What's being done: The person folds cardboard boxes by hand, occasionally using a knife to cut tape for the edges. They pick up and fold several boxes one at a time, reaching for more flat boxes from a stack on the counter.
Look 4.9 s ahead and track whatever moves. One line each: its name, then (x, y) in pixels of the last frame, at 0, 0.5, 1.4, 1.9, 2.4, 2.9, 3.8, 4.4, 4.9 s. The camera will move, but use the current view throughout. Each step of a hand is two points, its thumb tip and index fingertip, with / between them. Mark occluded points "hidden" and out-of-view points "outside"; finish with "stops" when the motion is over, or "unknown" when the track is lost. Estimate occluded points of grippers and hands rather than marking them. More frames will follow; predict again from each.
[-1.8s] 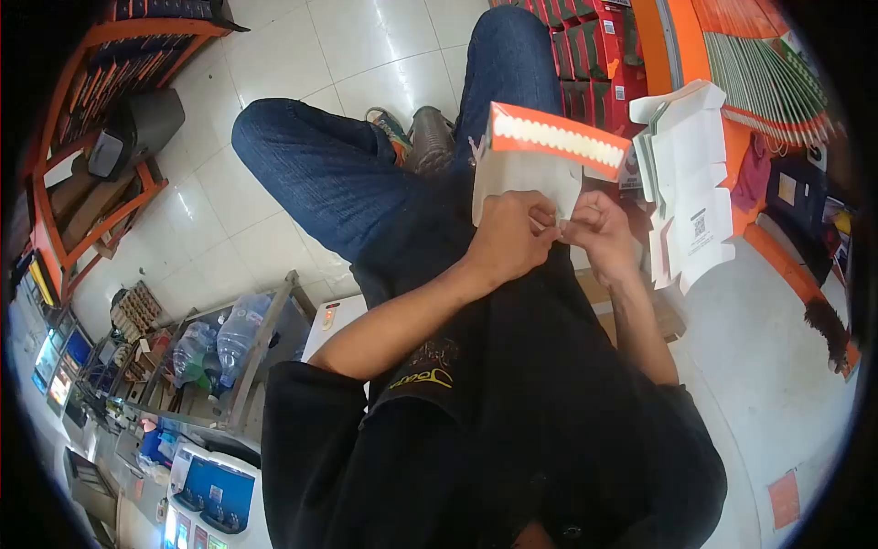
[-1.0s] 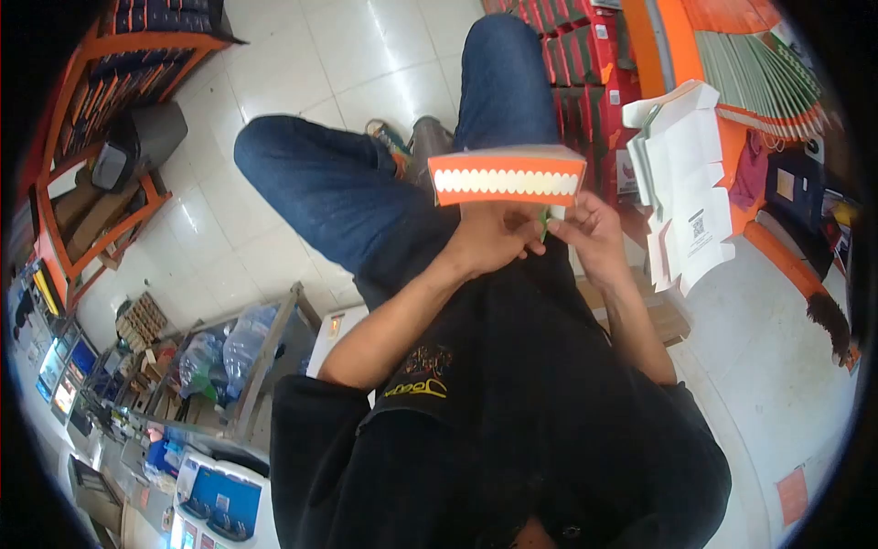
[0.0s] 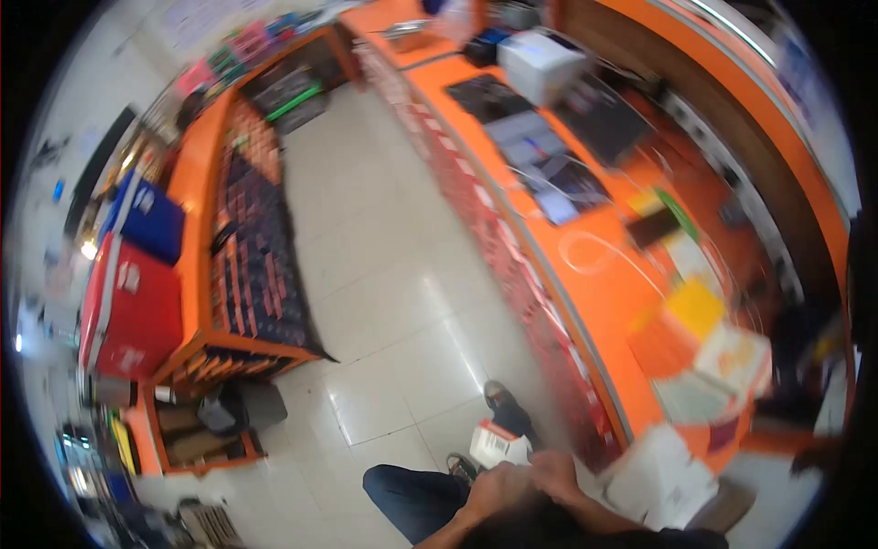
orange, green and white carton: (499, 445) (355, 432) (189, 507) (166, 517) (143, 505) (126, 496) (100, 483) stops
yellow-handled kitchen knife: hidden hidden (119, 445) (119, 445) (124, 445) (109, 458) (87, 465) stops
left hand: (519, 472)/(513, 469) (380, 429)/(386, 432) (192, 519)/(195, 517) (170, 528)/(171, 527) (145, 514)/(147, 514) (128, 503)/(129, 501) (101, 487)/(102, 485) stops
right hand: (525, 470)/(532, 459) (386, 417)/(387, 397) (229, 419)/(230, 423) (123, 444)/(124, 442) (115, 433)/(115, 434) (104, 448)/(101, 447) (80, 451)/(78, 456) stops

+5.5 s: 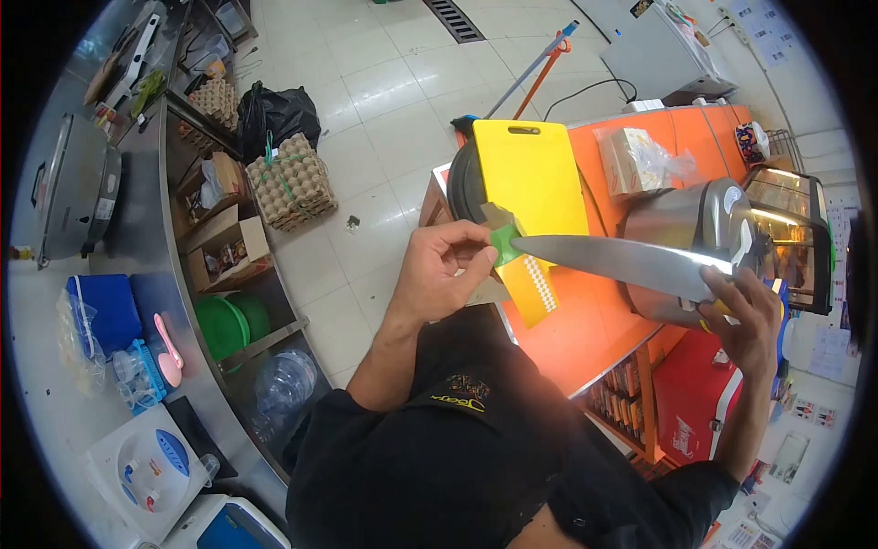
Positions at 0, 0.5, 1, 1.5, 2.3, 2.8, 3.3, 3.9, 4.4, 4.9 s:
orange, green and white carton: (521, 270) (531, 275) (525, 280) (524, 285) (546, 301) (545, 287) (567, 284) (550, 258) (482, 272) (465, 375)
yellow-handled kitchen knife: (642, 266) (644, 273) (646, 277) (643, 285) (636, 292) (665, 300) (667, 300) (672, 304) (608, 287) (561, 211)
left hand: (492, 254)/(499, 245) (503, 255)/(513, 243) (494, 260)/(501, 249) (495, 267)/(504, 258) (545, 294)/(548, 262) (541, 254)/(543, 244) (551, 253)/(554, 239) (538, 241)/(531, 212) (469, 270)/(468, 268) (484, 378)/(480, 373)
right hand: (713, 312)/(712, 268) (707, 319)/(710, 272) (707, 322)/(712, 276) (704, 327)/(708, 283) (687, 334)/(693, 295) (703, 352)/(715, 312) (696, 365)/(713, 323) (691, 365)/(708, 326) (581, 320)/(595, 315) (546, 309)/(550, 309)

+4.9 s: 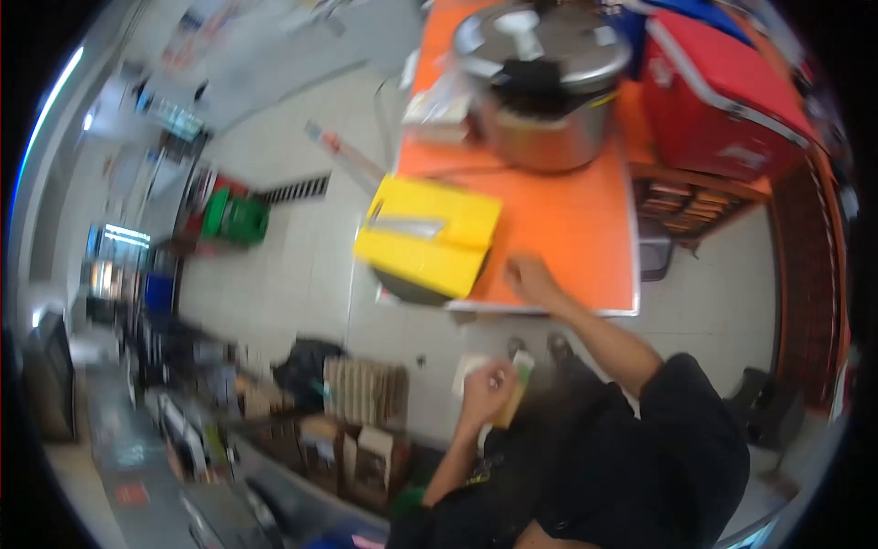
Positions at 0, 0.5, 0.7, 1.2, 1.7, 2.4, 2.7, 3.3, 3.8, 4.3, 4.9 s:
orange, green and white carton: (499, 384) (715, 377) (748, 362) (801, 340) (830, 332) (844, 301) (847, 300) (845, 319) (838, 329) (842, 318) (837, 329)
left hand: (513, 371)/(511, 370) (718, 419)/(717, 414) (746, 401)/(744, 396) (790, 378)/(789, 379) (829, 360)/(827, 362) (849, 326)/(846, 330) (849, 326)/(847, 330) unknown
right hand: (505, 277)/(509, 272) (692, 419)/(688, 430) (732, 404)/(728, 402) (805, 381)/(803, 382) (834, 360)/(832, 362) unknown

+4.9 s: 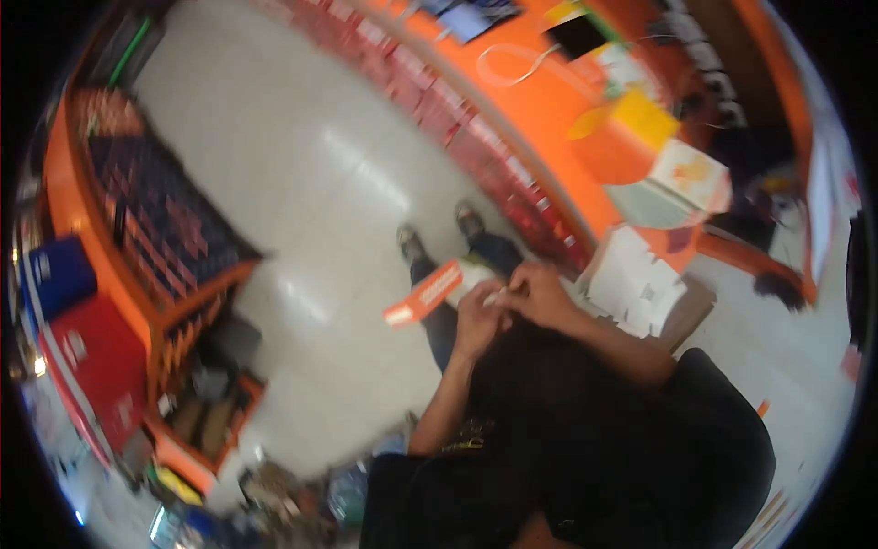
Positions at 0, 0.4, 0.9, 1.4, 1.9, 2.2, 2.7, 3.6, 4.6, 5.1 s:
orange, green and white carton: (439, 290) (443, 305) (488, 404) (506, 410) (498, 388) (498, 381) (496, 386) (502, 390) (501, 359) (491, 348)
left hand: (505, 298)/(505, 290) (470, 295)/(464, 286) (513, 380)/(498, 363) (531, 376)/(532, 372) (528, 355)/(526, 347) (529, 356)/(525, 342) (514, 345)/(515, 332) (486, 388)/(472, 373) (483, 375)/(478, 351) (479, 372)/(479, 361)
right hand: (503, 298)/(518, 293) (498, 312)/(498, 308) (540, 379)/(543, 373) (555, 385)/(555, 380) (547, 360)/(547, 355) (545, 358)/(547, 355) (542, 361)/(540, 355) (532, 387)/(526, 364) (512, 347)/(504, 331) (509, 331)/(492, 325)

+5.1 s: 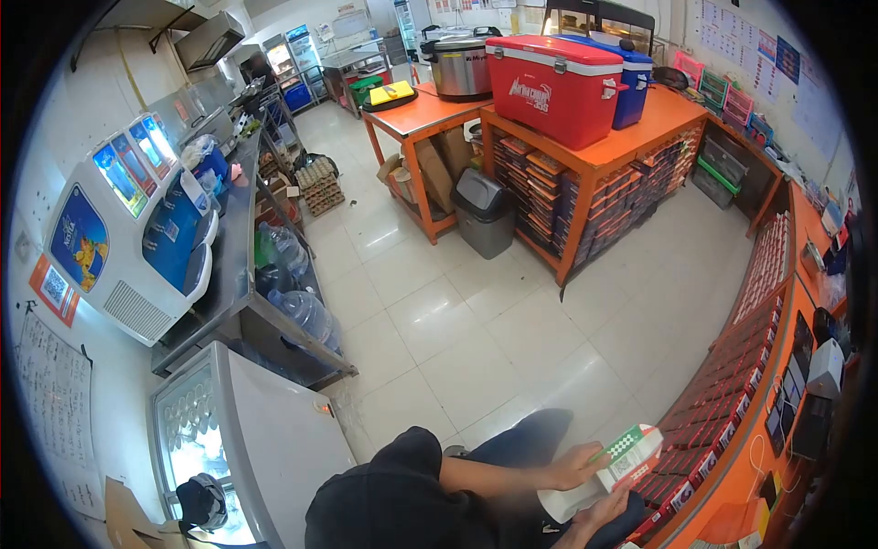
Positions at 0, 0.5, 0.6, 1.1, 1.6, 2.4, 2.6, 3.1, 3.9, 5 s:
orange, green and white carton: (612, 469) (634, 478) (646, 470) (786, 466) (754, 546) (748, 539) stops
left hand: (608, 456)/(597, 459) (623, 495)/(622, 488) (617, 483)/(616, 481) (779, 479)/(776, 472) outside/(752, 548) outside/(741, 547) outside/(740, 548) outside/(739, 547) outside/(739, 546) outside
right hand: (631, 482)/(621, 472) (642, 504)/(660, 492) (654, 501)/(675, 486) unknown

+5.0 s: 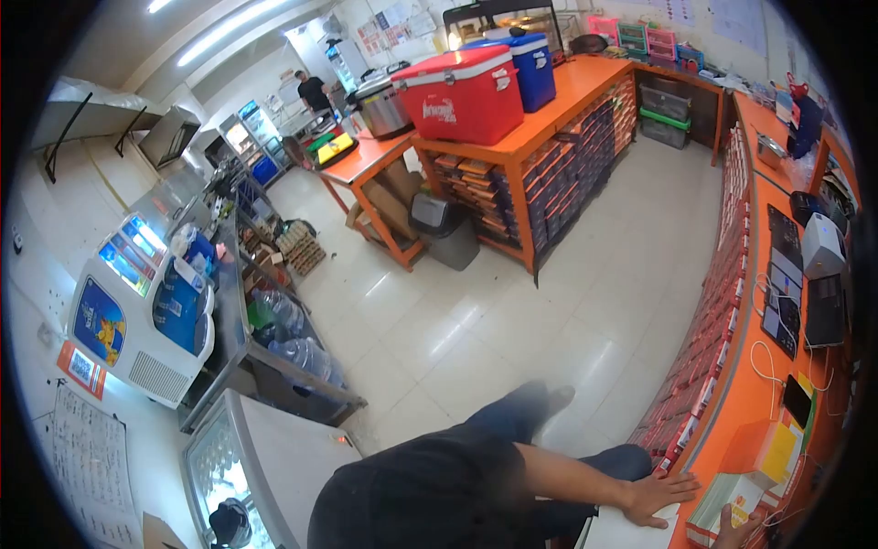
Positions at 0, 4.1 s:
stack of flat white carton blanks: (628, 530) (549, 459)
left hand: (655, 527)/(691, 492) (511, 428)/(529, 423)
right hand: outside/(715, 536) (579, 517)/(603, 508)

